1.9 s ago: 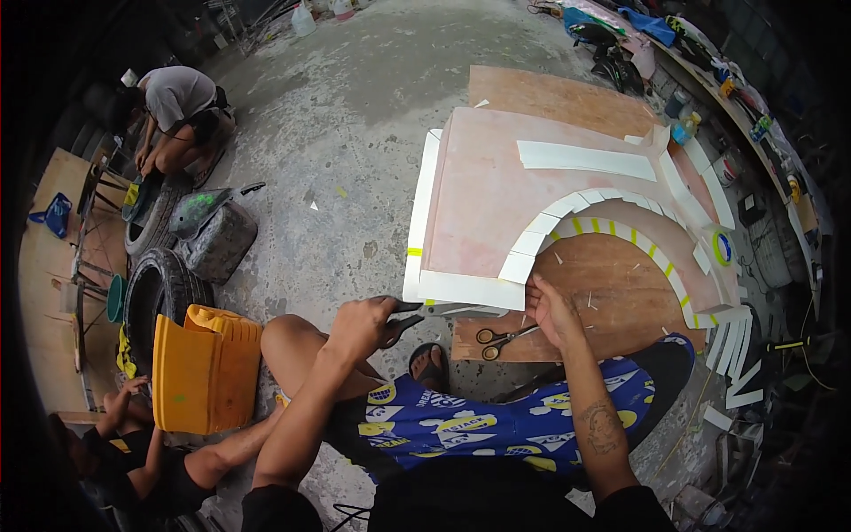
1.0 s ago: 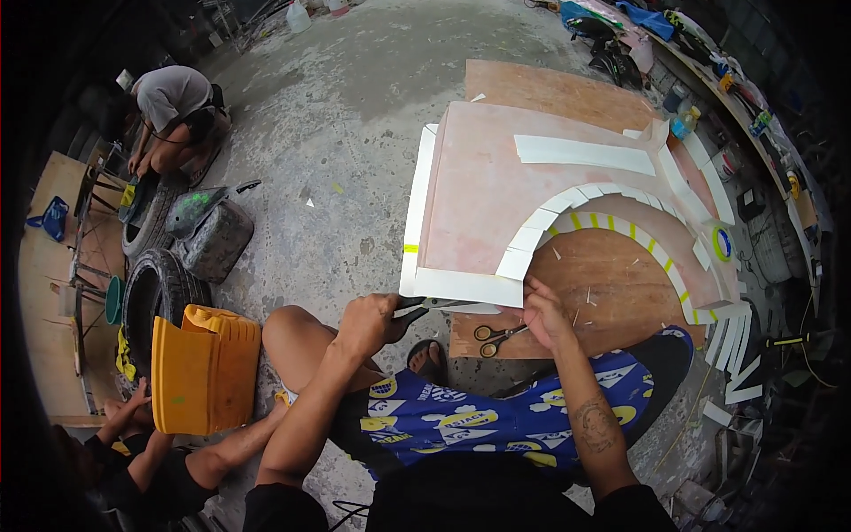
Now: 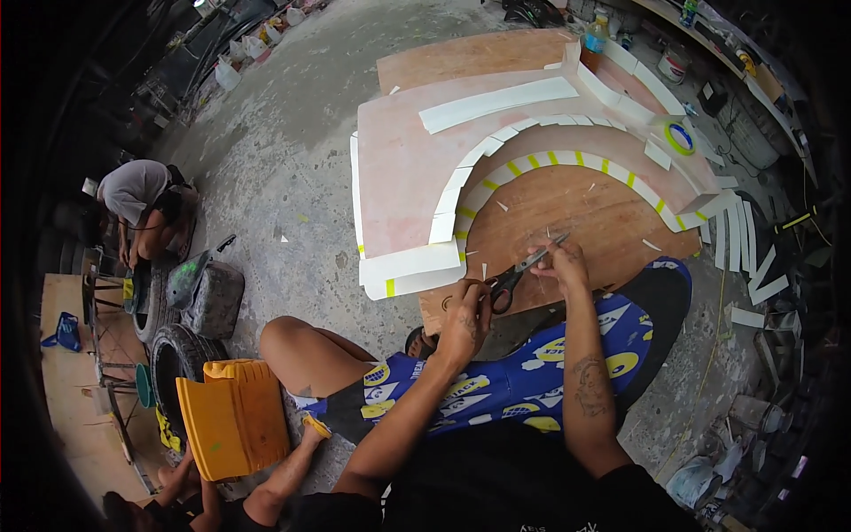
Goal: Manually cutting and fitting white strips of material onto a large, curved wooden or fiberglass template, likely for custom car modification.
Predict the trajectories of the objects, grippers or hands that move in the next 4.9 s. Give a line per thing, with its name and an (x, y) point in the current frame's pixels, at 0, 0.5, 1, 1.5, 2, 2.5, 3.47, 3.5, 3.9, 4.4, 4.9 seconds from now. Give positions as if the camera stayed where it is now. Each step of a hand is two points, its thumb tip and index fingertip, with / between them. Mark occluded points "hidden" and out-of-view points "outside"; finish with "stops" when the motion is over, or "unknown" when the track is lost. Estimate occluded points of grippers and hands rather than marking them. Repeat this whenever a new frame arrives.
large black-handled shears: (517, 271) (553, 263) (562, 236) stops
small black-and-yellow scissors: (456, 301) hidden hidden hidden hidden hidden (383, 291) (387, 289) (384, 289) (372, 296) (386, 277)
pink fiberglass fender panel edged with white strips: (452, 144) (452, 144) (452, 144) (452, 144) (452, 144) (452, 144) (443, 152) (444, 150) (451, 147) (437, 157) (436, 147)
left hand: (488, 298)/(487, 292) (463, 301)/(460, 291) (491, 304)/(480, 286) (454, 305)/(450, 293) (451, 287)/(448, 276) (453, 288)/(449, 281) (415, 280)/(400, 265) (415, 280)/(400, 265) (411, 281)/(380, 267) (403, 276)/(368, 259) (414, 267)/(380, 250)
right hand: (546, 237)/(536, 243) (556, 212)/(558, 214) (550, 191)/(547, 184) (462, 182)/(462, 177) (513, 189)/(510, 185) (497, 221)/(491, 211) (445, 230)/(451, 228) (443, 231)/(450, 229) (444, 233)/(449, 233) (454, 234)/(456, 224) (462, 220)/(466, 210)

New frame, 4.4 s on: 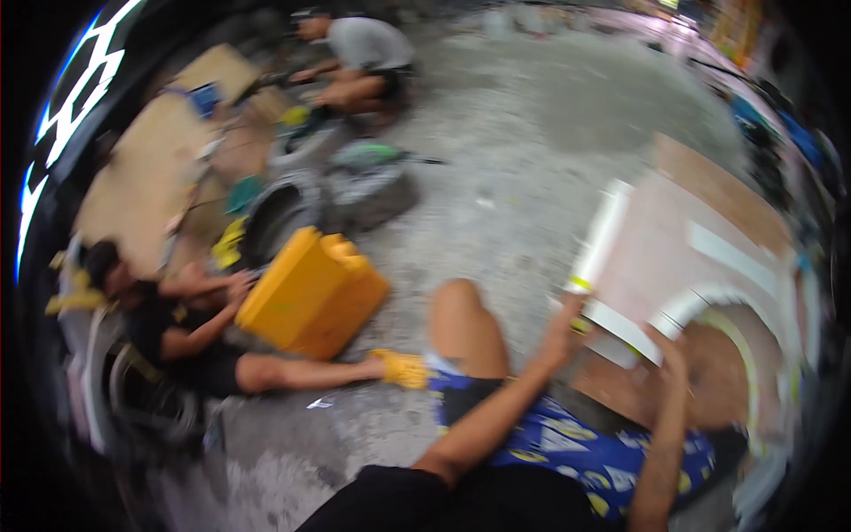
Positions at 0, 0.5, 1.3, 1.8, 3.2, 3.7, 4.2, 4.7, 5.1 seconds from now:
small black-and-yellow scissors: (581, 326) (605, 321) (601, 317) (609, 337) hidden (607, 349) (607, 345) (603, 344) (599, 342)
pink fiberglass fender panel edged with white strips: (685, 266) (686, 256) (685, 258) (686, 257) (689, 263) (704, 274) stops
left hand: (604, 329)/(594, 294) (614, 330)/(608, 296) (611, 321)/(609, 309) (619, 328)/(627, 316) (614, 335)/(623, 341) (616, 335)/(623, 345) (618, 332)/(621, 340) (611, 330)/(614, 336) (605, 326)/(610, 338)

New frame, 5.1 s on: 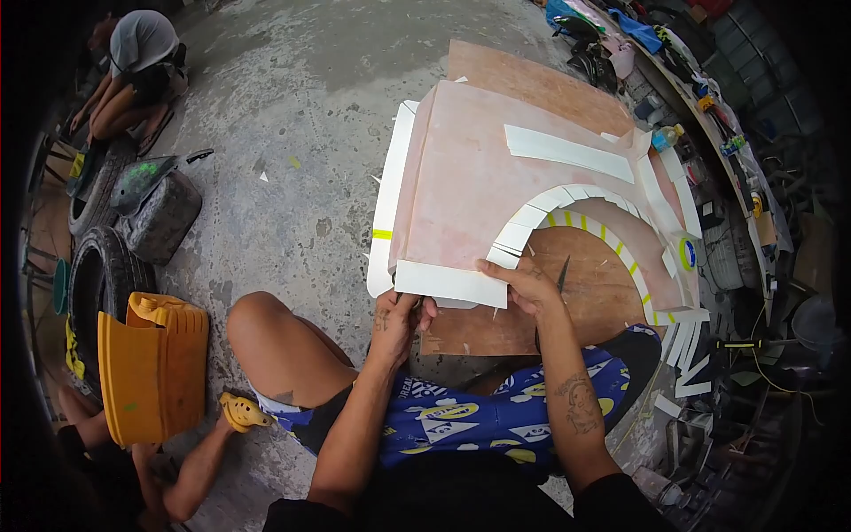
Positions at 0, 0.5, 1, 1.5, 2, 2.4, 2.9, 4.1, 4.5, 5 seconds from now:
small black-and-yellow scissors: (418, 305) (420, 305) (430, 305) (438, 304) (438, 305) (437, 305) (429, 305) (426, 300) (428, 300) (435, 297)
left hand: (417, 284)/(429, 294) (421, 285)/(431, 291) (432, 283)/(442, 290) (438, 281)/(450, 288) (438, 281)/(451, 288) (437, 281)/(450, 286) (429, 284)/(443, 293) (441, 289)/(450, 297) (441, 289)/(450, 296) (448, 297)/(451, 305)
right hand: (480, 262)/(481, 265) (482, 264)/(481, 265) (479, 264)/(480, 264) (481, 263)/(481, 263) (485, 262)/(484, 261) (491, 268)/(487, 273) (503, 269)/(494, 275) (491, 249)/(485, 254) (489, 246)/(487, 248) (502, 249)/(491, 253)

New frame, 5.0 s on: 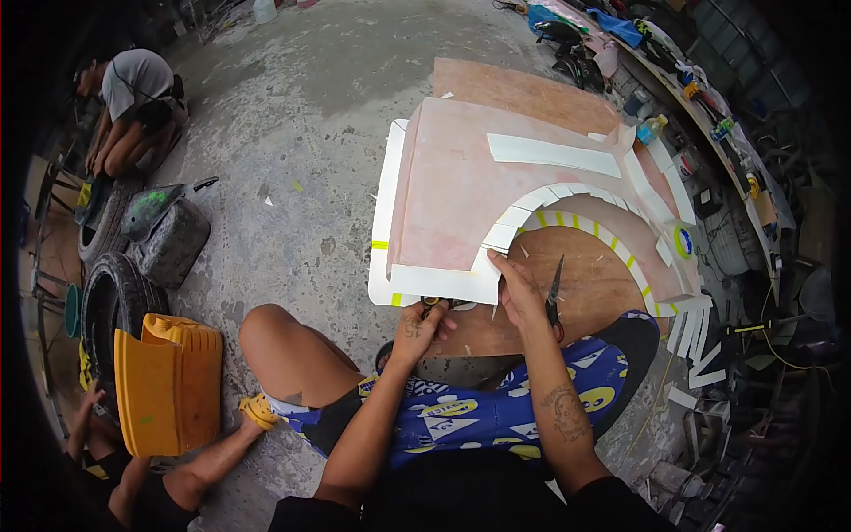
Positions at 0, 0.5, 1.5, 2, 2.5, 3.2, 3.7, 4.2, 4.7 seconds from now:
large black-handled shears: (553, 295) (553, 295) (553, 295) (553, 295) (553, 295) (553, 295) (543, 305) (577, 352) (448, 361)
small black-and-yellow scissors: (432, 303) (463, 327) stops
left hand: (445, 302)/(449, 310) (458, 330)/(434, 324) (415, 232)/(401, 207) (419, 239)/(397, 214) (418, 234)/(396, 210) (465, 351)/(460, 349) (511, 360)/(514, 355) (520, 362)/(534, 383) (467, 422)/(467, 407)
right hand: (492, 252)/(483, 257) (487, 271)/(483, 261) (467, 275)/(460, 269) (493, 263)/(480, 256) (496, 243)/(489, 249) (516, 266)/(502, 276) (539, 295)/(548, 298) (578, 348)/(573, 339) (521, 313)/(505, 312)

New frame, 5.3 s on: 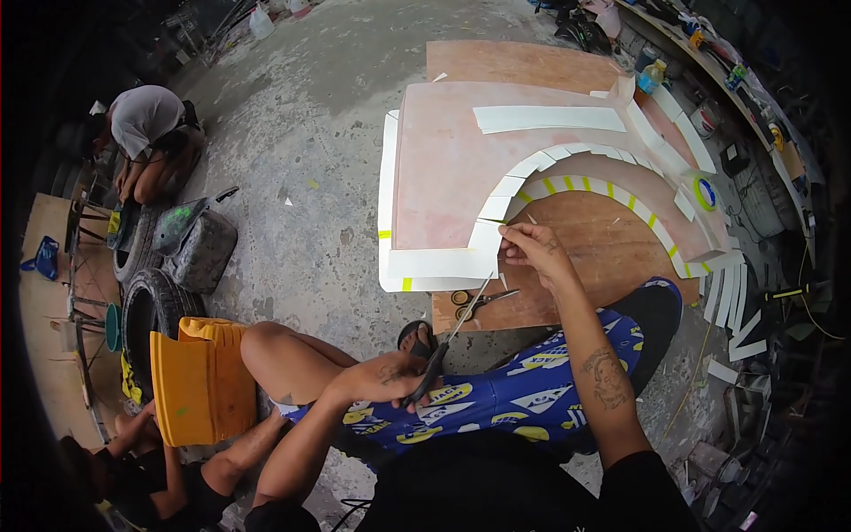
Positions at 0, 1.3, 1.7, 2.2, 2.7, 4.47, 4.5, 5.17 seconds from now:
large black-handled shears: (445, 346) (455, 298) (454, 298) (454, 297) (455, 298) (474, 311) stops
left hand: (430, 386)/(433, 390) (430, 330)/(418, 331) (429, 332)/(421, 326) (429, 327)/(422, 319) (427, 330)/(420, 327) (465, 352)/(459, 359) stops
right hand: (502, 227)/(501, 236) (501, 280)/(495, 282) (499, 282)/(491, 282) (498, 282)/(491, 282) (498, 282)/(491, 283) (503, 280)/(499, 283) stops

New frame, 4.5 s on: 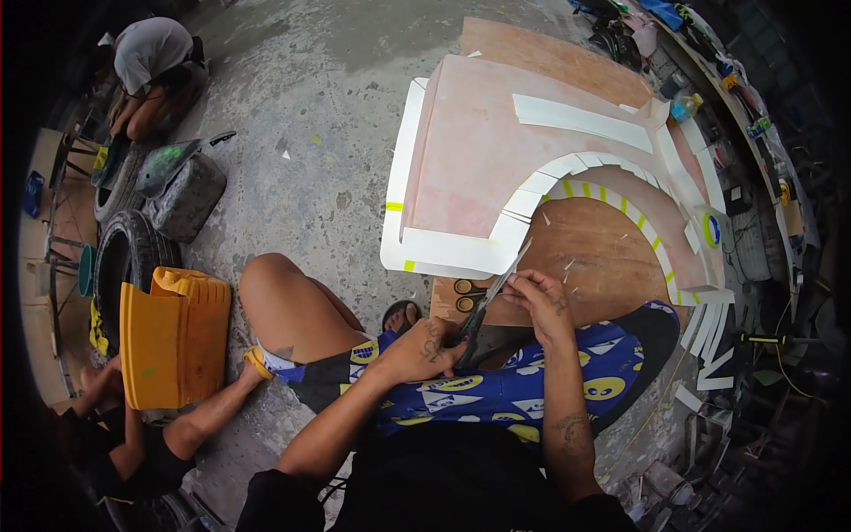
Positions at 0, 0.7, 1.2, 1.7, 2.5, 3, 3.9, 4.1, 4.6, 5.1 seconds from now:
large black-handled shears: (484, 305) (486, 307) (487, 309) (487, 310) (488, 310) (486, 312) (533, 299) (527, 304) stops
left hand: (467, 346)/(459, 352) (471, 348)/(460, 356) (475, 347)/(462, 357) (474, 348)/(460, 359) (472, 348)/(463, 358) (471, 349)/(461, 360) (521, 322)/(521, 311) (512, 344)/(512, 329) (390, 182)/(384, 179) (426, 188)/(413, 176)

